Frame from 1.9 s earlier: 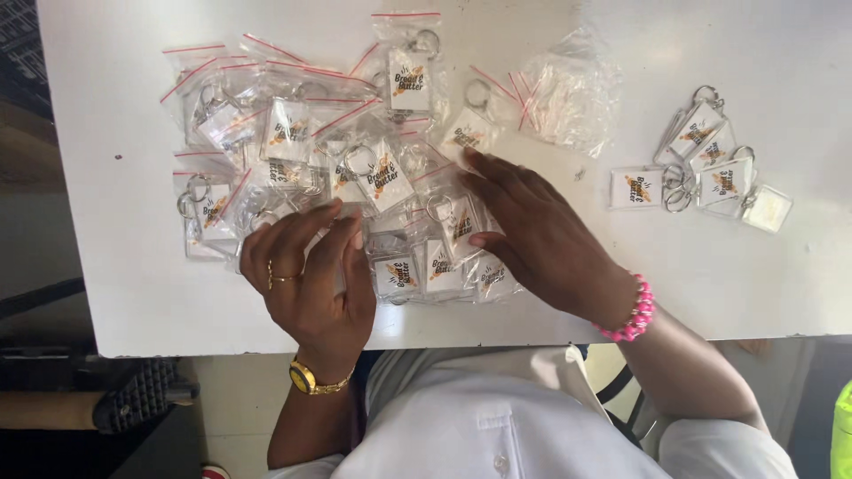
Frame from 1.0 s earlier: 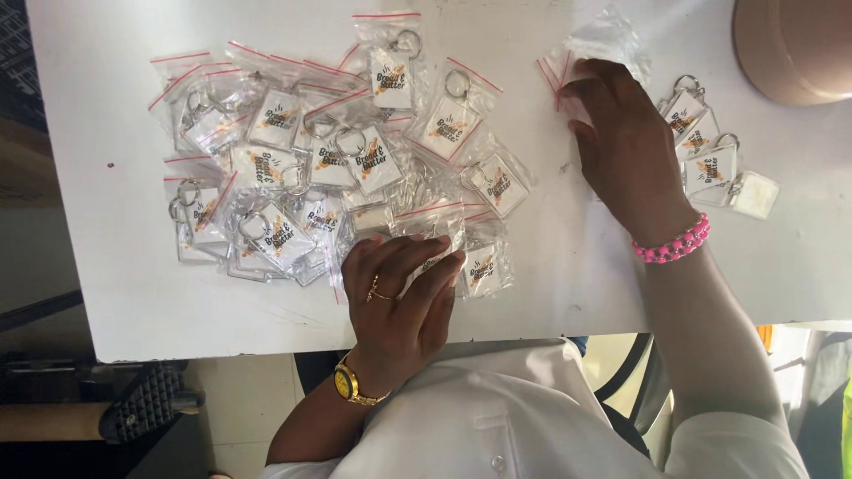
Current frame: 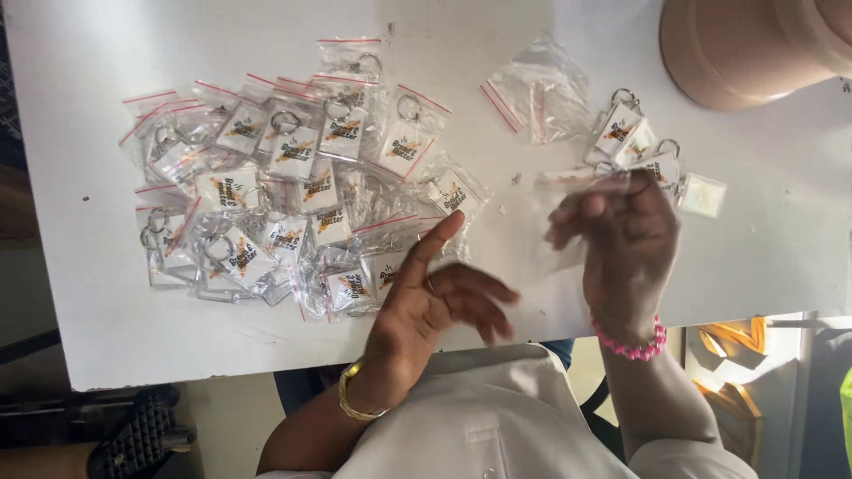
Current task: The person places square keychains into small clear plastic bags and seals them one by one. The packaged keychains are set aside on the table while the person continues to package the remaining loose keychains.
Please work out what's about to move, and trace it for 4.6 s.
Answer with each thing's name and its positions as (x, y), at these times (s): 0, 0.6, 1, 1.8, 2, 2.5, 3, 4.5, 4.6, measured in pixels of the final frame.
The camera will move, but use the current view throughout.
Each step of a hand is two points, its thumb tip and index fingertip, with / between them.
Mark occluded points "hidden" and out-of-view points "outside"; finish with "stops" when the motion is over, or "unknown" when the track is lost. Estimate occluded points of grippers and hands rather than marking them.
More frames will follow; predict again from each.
square acrylic keychain: (572, 188) (572, 188) (572, 188) (572, 188) (572, 188) (572, 188) (572, 188) (598, 269) (598, 268)
small clear zip bag: (575, 213) (545, 287) (536, 286) (508, 272) (525, 298) (511, 249) (517, 247) (555, 219) (556, 218)
left hand: (382, 328)/(459, 216) (517, 286)/(533, 281) (513, 286)/(521, 281) (530, 302)/(525, 298) (519, 315)/(525, 316) (497, 284)/(495, 278) (494, 280)/(488, 280) (558, 249)/(567, 241) (560, 253)/(569, 240)
right hand: (585, 199)/(593, 204) (574, 297)/(558, 287) (550, 281)/(553, 290) (522, 293)/(537, 298) (553, 305)/(558, 310) (632, 220)/(600, 253) (621, 219)/(596, 251) (598, 289)/(604, 244) (597, 286)/(604, 242)

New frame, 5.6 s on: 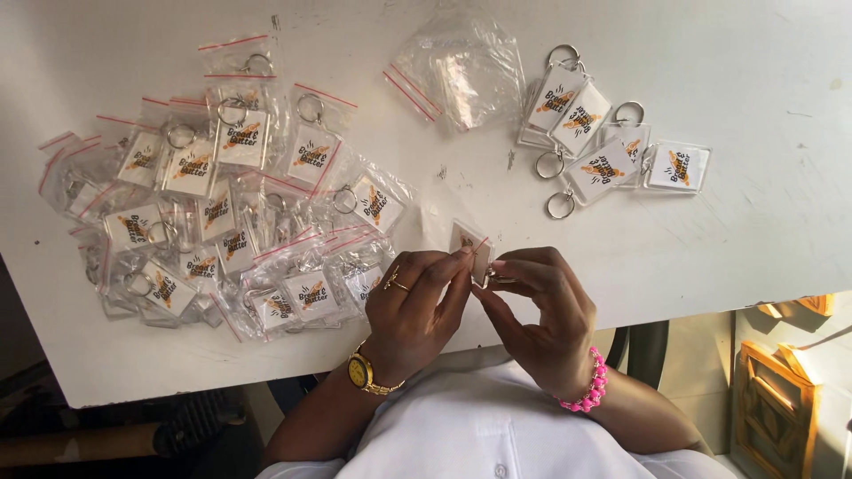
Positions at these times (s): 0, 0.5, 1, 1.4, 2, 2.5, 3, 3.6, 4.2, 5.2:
square acrylic keychain: (471, 253) (473, 249) (473, 247) (483, 282) (497, 268) (509, 281) (496, 281) (483, 273) (351, 199) (351, 199)
small clear zip bag: (455, 233) (466, 236) (473, 245) (485, 283) (498, 271) (510, 284) (497, 285) (484, 273) (343, 185) (343, 185)
left hand: (466, 261)/(466, 256) (466, 263)/(465, 261) (464, 272)/(467, 265) (474, 302)/(482, 297) (470, 281)/(475, 281) (484, 292)/(488, 293) (473, 294)/(468, 293) (439, 332)/(420, 313) (469, 378)/(454, 364) (490, 310)/(482, 303)
right hand: (477, 288)/(497, 267) (491, 295)/(522, 288) (496, 294)/(506, 285) (498, 304)/(515, 305) (510, 289)/(521, 272) (504, 299)/(512, 288) (510, 290)/(514, 293) (490, 279)/(487, 265) (398, 211)/(390, 186) (613, 187)/(623, 152)

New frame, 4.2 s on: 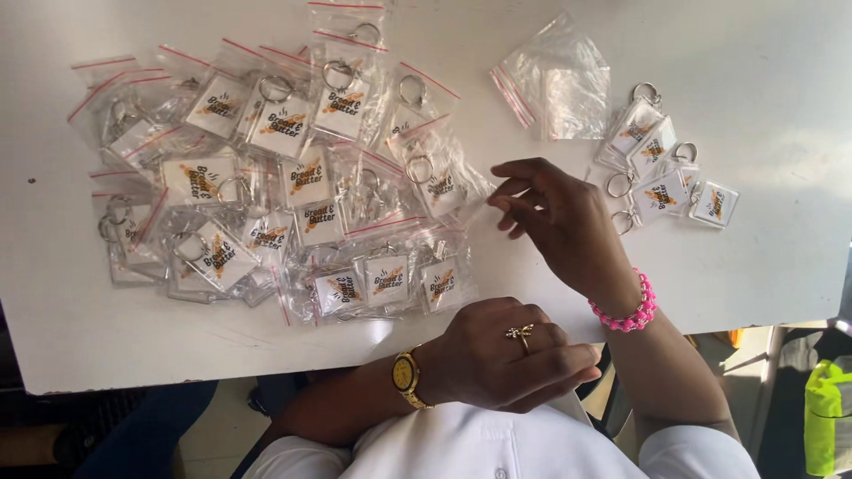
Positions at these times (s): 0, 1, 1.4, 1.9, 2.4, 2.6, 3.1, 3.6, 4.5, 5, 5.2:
square acrylic keychain: (660, 197) (660, 197) (650, 219) (653, 183) (600, 135) (688, 112) (732, 88) (652, 268) (627, 300) (652, 308) (654, 311)
small clear zip bag: hidden hidden hidden hidden (595, 101) (633, 97) (660, 102) (593, 249) (585, 279) (584, 286) (600, 279)
left hand: (597, 365)/(590, 350) (598, 304)/(589, 297) (597, 296)/(588, 290) (591, 293)/(586, 286) (593, 292)/(586, 287) (590, 290)/(583, 285) (590, 286)/(582, 280) (607, 288)/(587, 233) (583, 269)/(599, 264) (576, 299)/(577, 320) (601, 301)/(605, 284)
right hand: (503, 202)/(494, 177) (683, 209)/(705, 180) (677, 227)/(644, 204) (639, 175)/(673, 149) (617, 108)/(613, 110) (676, 82)/(664, 103) (712, 55)/(697, 80) (637, 260)/(603, 276) (597, 280)/(597, 282) (622, 278)/(610, 280) (613, 281)/(617, 287)

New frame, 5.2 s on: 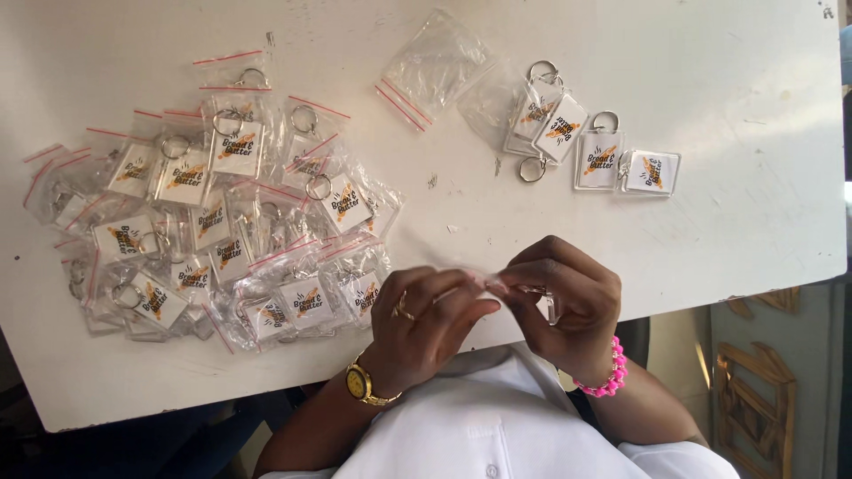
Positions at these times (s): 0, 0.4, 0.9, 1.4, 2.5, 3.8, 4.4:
square acrylic keychain: (549, 305) (526, 268) (520, 263) (506, 268) (528, 289) (468, 253) (478, 262)
small clear zip bag: (482, 279) (509, 270) (498, 262) (494, 265) (451, 223) (459, 242) (477, 259)
left hand: (492, 301)/(482, 285) (494, 294)/(497, 277) (471, 278)/(474, 270) (486, 292)/(486, 271) (465, 262)/(473, 247) (467, 274)/(468, 268) (473, 289)/(481, 285)
right hand: (494, 280)/(500, 285) (472, 292)/(511, 291) (476, 280)/(480, 281) (459, 285)/(486, 290) (520, 291)/(537, 287) (484, 285)/(487, 287) (506, 306)/(513, 260)

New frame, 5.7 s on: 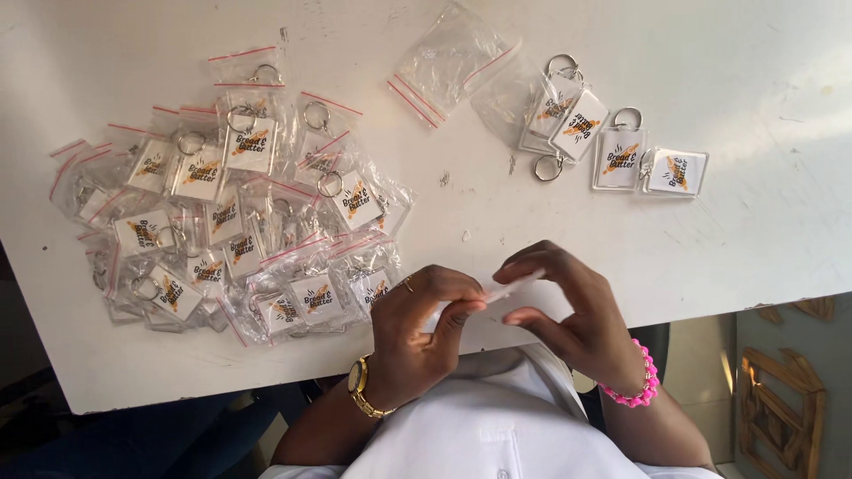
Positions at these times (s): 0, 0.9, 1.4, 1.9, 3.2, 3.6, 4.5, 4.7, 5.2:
square acrylic keychain: (513, 283) (401, 213) (381, 199) stops
small clear zip bag: (510, 285) (387, 191) (371, 186) stops
small clear zip bag: (450, 64) (450, 64) (450, 64) (436, 57) (488, 219) (511, 275) (506, 235) (517, 246) (511, 257)
left hand: (471, 296)/(479, 302) (515, 370)/(489, 354) (530, 380)/(486, 358) (525, 355)/(486, 348) (498, 308)/(446, 245) (496, 292)/(496, 289) (530, 278)/(523, 275) (505, 272)/(509, 266) (500, 273)/(507, 265)
right hand: (503, 317)/(506, 278) (430, 228)/(413, 206) (417, 197)/(378, 180) (405, 131)/(424, 94) (507, 249)/(504, 229) (539, 281)/(512, 272) (511, 272)/(530, 287) (506, 270)/(515, 271) (514, 268)/(514, 269)

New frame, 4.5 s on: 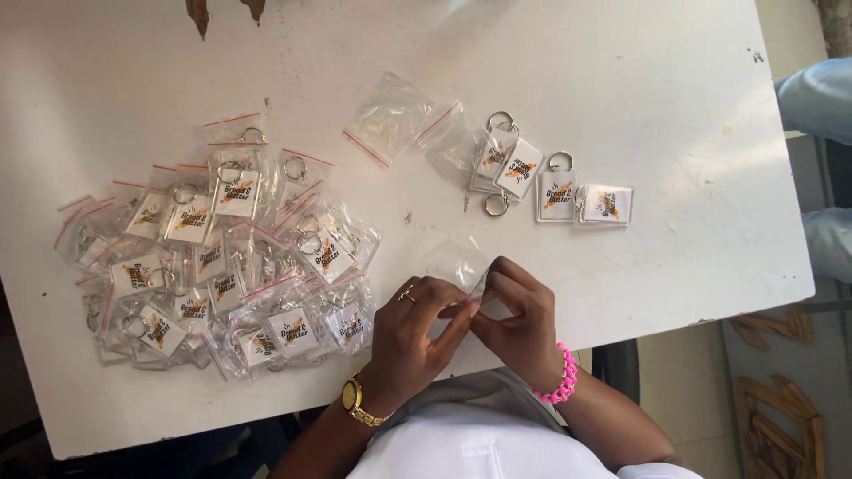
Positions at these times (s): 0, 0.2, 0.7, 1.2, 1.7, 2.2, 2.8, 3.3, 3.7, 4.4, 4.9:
square acrylic keychain: (606, 204) (606, 204) (606, 204) (606, 204) (623, 229) (482, 306) (462, 292) (458, 290) (462, 289) (462, 305) (472, 326)
small clear zip bag: (459, 267) (468, 275) (464, 285) (448, 272) (449, 267) (453, 256) (439, 260) (442, 270) (444, 272) (459, 306) (469, 328)
left hand: (473, 303)/(467, 300) (449, 298)/(454, 293) (446, 300)/(452, 292) (434, 284)/(435, 279) (448, 281)/(446, 284) (444, 283)/(444, 286) (447, 288)/(444, 287) (442, 291)/(441, 289) (443, 294)/(442, 291) (455, 335)/(455, 334) (458, 328)/(462, 335)
right hand: (462, 300)/(478, 312) (453, 297)/(463, 298) (462, 296)/(462, 296) (536, 253)/(546, 227) (586, 233)/(611, 195) (481, 337)/(503, 295) (458, 316)/(465, 297) (458, 320)/(473, 303) (459, 324)/(482, 302) (480, 318)/(472, 301) (492, 320)/(495, 328)

